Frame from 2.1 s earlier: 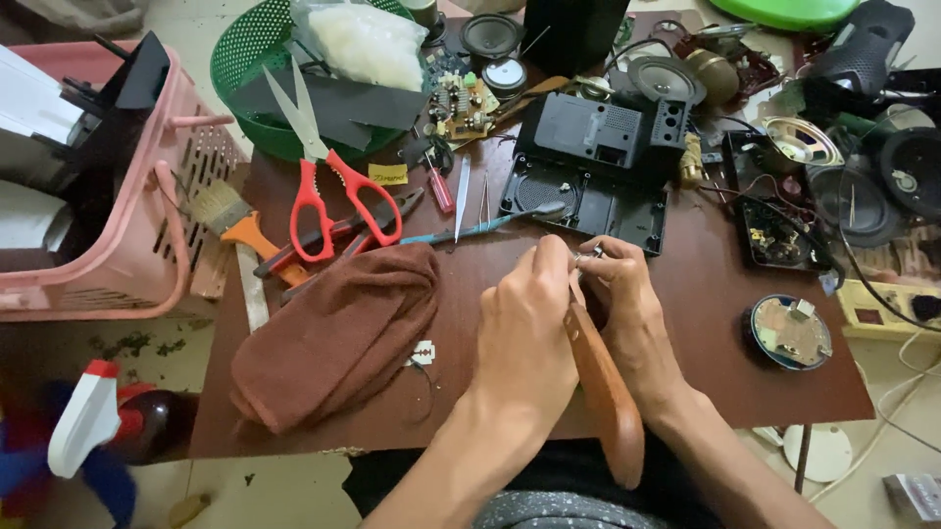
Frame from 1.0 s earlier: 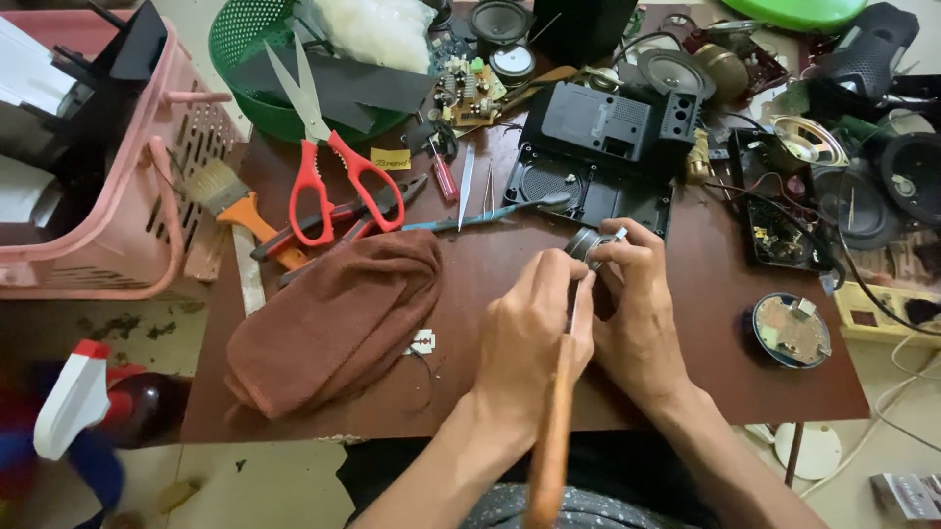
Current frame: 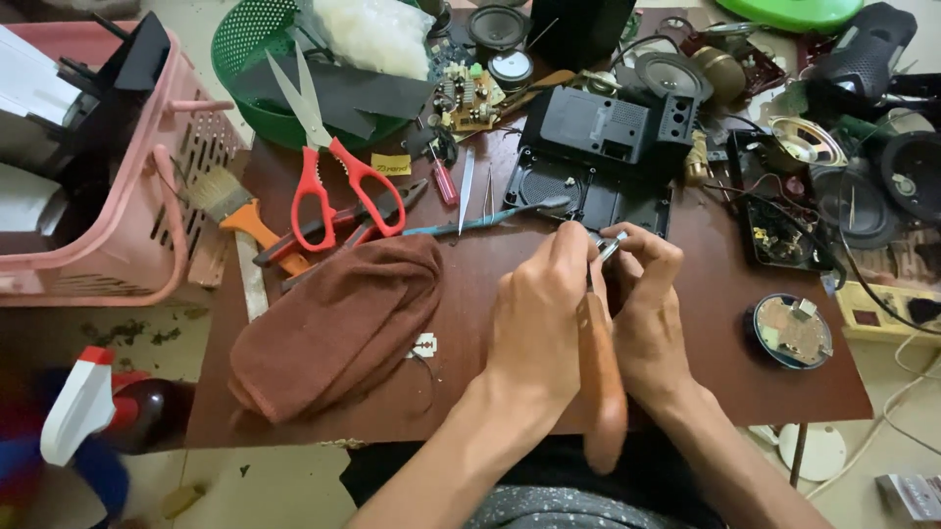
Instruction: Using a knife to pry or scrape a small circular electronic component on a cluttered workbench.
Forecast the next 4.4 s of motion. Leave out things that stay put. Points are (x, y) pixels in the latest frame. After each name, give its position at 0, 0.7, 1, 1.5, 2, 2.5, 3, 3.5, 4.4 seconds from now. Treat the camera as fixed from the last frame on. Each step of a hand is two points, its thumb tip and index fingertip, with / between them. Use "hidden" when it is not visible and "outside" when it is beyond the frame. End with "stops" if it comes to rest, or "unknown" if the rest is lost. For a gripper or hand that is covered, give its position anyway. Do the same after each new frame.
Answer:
wooden-handled knife: (593, 316) (577, 326) (598, 328) (614, 317) (605, 305) (601, 305) (588, 317) (568, 330) (489, 314)
left hand: (593, 262)/(590, 265) (588, 274)/(584, 274) (597, 272)/(595, 274) (590, 271)/(595, 263) (594, 261)/(593, 257) (594, 263)/(592, 267) (588, 265)/(587, 267) (588, 269)/(582, 271) (568, 268)/(569, 267)
right hand: (588, 271)/(619, 251) (584, 281)/(615, 234) (595, 270)/(610, 236) (598, 268)/(614, 232) (596, 265)/(608, 234) (592, 268)/(608, 234) (580, 273)/(603, 234) (564, 290)/(601, 236) (556, 291)/(610, 238)

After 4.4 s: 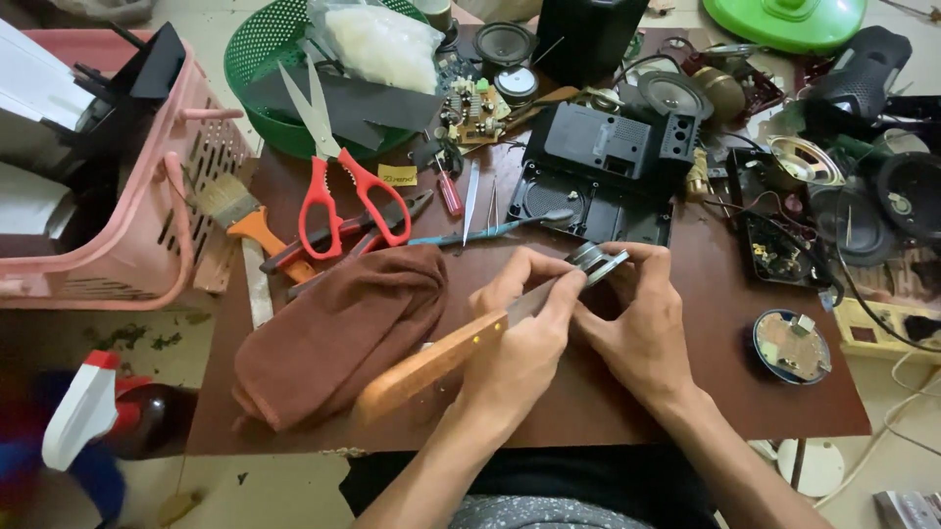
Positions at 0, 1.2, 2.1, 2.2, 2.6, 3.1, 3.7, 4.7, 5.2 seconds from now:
wooden-handled knife: (493, 323) (480, 315) (542, 326) (537, 321) (528, 310) (586, 360) (520, 299) (516, 306) (588, 373)
left hand: (570, 279)/(571, 278) (545, 262)/(548, 257) (591, 274)/(593, 275) (592, 274)/(590, 273) (584, 271)/(579, 273) (571, 301)/(581, 296) (574, 276)/(568, 272) (565, 282)/(561, 281) (578, 294)/(581, 301)
right hand: (557, 302)/(610, 252) (589, 273)/(618, 237) (598, 271)/(622, 243) (598, 272)/(624, 244) (590, 277)/(617, 243) (588, 290)/(611, 246) (580, 295)/(612, 252) stops

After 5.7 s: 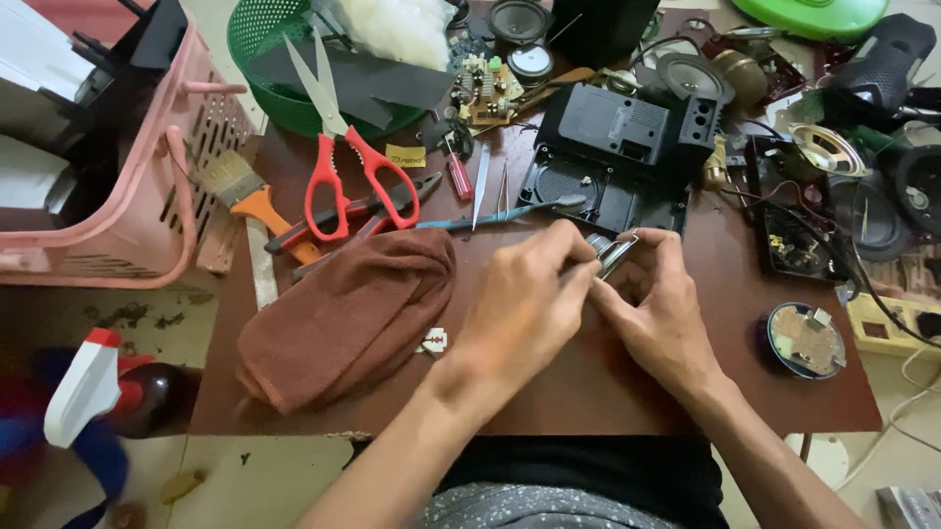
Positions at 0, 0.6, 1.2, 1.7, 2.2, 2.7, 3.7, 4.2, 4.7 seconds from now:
wooden-handled knife: (526, 294) (564, 352) (606, 359) (513, 305) (579, 337) (522, 312) (444, 227) stops
wide flat metal tweezers: (481, 182) (481, 182) (481, 182) (481, 182) (481, 182) (481, 182) (481, 182) (484, 144) (489, 100)
left hand: (586, 274)/(589, 265) (588, 283)/(593, 279) (584, 279)/(595, 284) (577, 272)/(577, 270) (572, 286)/(585, 279) (574, 273)/(566, 274) (585, 248)/(588, 243) (471, 186)/(474, 182) (485, 149)/(472, 159)

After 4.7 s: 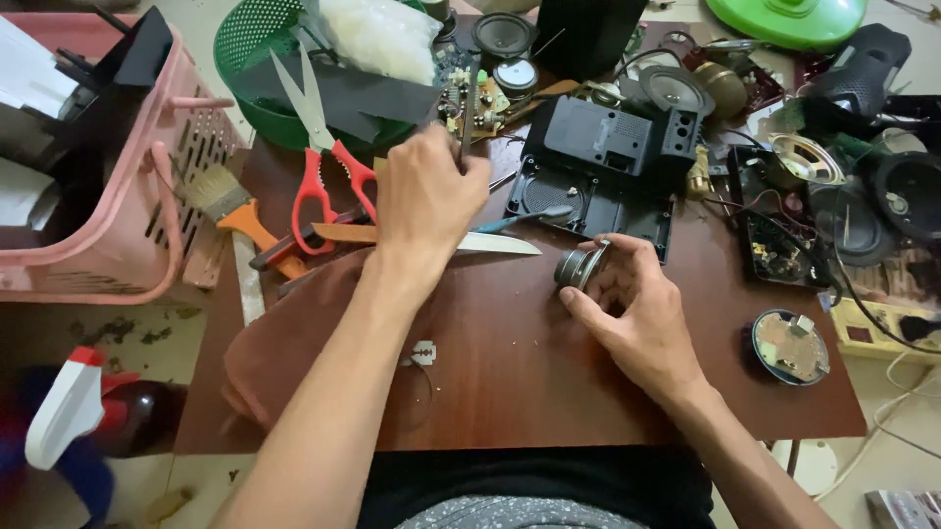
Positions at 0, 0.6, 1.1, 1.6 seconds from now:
wide flat metal tweezers: (469, 115) (495, 260) (528, 256) (529, 259)
left hand: (467, 162)/(455, 172) (539, 271)/(534, 258) (561, 277)/(562, 262) (558, 275)/(562, 259)

